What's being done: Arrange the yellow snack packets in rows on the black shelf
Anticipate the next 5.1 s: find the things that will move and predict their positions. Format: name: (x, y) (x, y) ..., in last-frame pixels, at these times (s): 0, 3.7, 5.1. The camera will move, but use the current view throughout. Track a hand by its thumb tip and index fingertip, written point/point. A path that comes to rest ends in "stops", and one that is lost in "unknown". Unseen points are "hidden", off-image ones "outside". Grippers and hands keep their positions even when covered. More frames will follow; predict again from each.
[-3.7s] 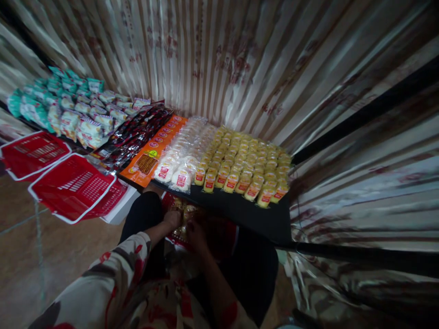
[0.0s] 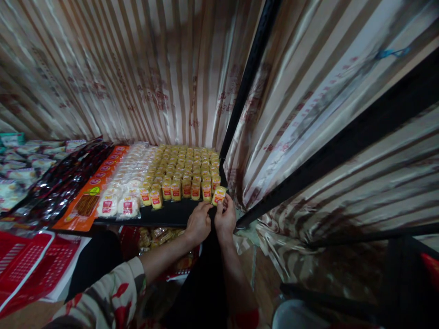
yellow snack packet: hidden (155, 239) (184, 236)
left hand: (206, 217)/(214, 208) (150, 242)/(148, 244) (172, 234)/(173, 239)
right hand: (222, 202)/(225, 194) (163, 240)/(163, 228) (193, 238)/(189, 235)

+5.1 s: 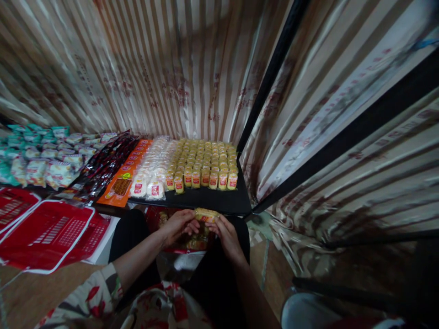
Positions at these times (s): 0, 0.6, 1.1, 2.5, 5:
yellow snack packet: (206, 216) (218, 208) (220, 199) (244, 151) (239, 155)
left hand: (196, 213)/(197, 217) (213, 222)/(213, 220) (225, 197)/(222, 192) (243, 151)/(246, 149) (179, 225)/(180, 223)
right hand: (215, 217)/(210, 217) (222, 210)/(227, 199) (222, 200)/(227, 188) (246, 166)/(238, 164) (179, 220)/(177, 217)

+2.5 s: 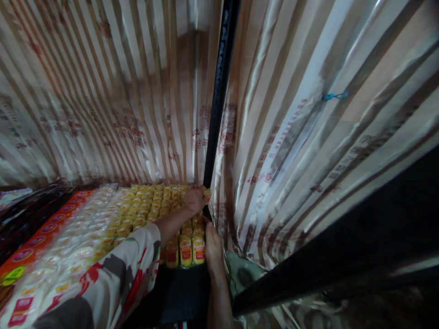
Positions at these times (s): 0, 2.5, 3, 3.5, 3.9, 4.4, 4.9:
left hand: (205, 197)/(208, 193) outside outside outside outside outside outside/(138, 301)
right hand: (208, 223)/(201, 216) outside unknown

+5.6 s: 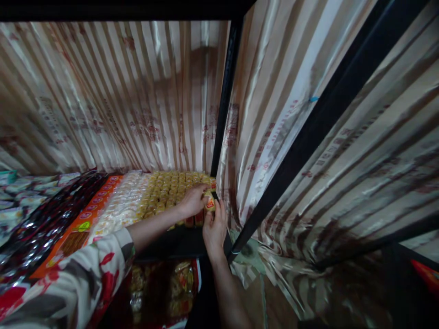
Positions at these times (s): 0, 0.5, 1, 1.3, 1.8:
yellow snack packet: (209, 201) (216, 182) (220, 180) hidden hidden
left hand: (206, 197)/(211, 188) (215, 181)/(220, 175) (217, 184)/(220, 184) stops
right hand: (211, 213)/(215, 200) (215, 202)/(215, 196) stops

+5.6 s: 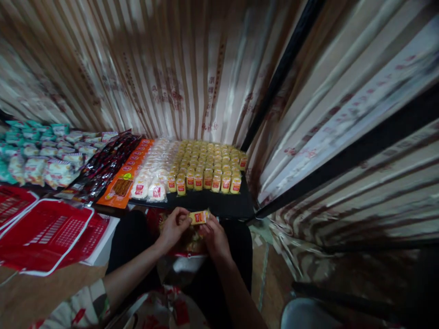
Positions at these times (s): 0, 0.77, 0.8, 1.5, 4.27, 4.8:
yellow snack packet: (199, 218) (228, 200) (229, 196) (247, 161) (243, 166) (243, 166)
left hand: (191, 219)/(188, 215) (228, 196)/(226, 190) (229, 192)/(227, 187) (247, 162)/(249, 156) (179, 231)/(187, 230) (182, 235)/(187, 227)

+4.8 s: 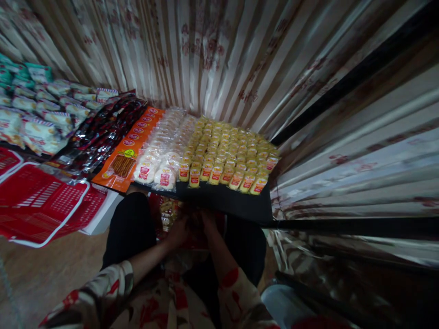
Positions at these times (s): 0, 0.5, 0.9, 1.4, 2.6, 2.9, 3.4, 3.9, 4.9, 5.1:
yellow snack packet: hidden (190, 221) (187, 221) (202, 229) (265, 198) (272, 192) (289, 164) (280, 166) (275, 171) (275, 171)
left hand: (187, 226)/(193, 218) (186, 229)/(189, 220) (182, 228)/(183, 218) (197, 239)/(198, 235) (265, 201)/(269, 186) (274, 188)/(280, 183) (289, 162)/(298, 156) (280, 168)/(284, 168) (276, 197)/(285, 196) (231, 237)/(243, 241)

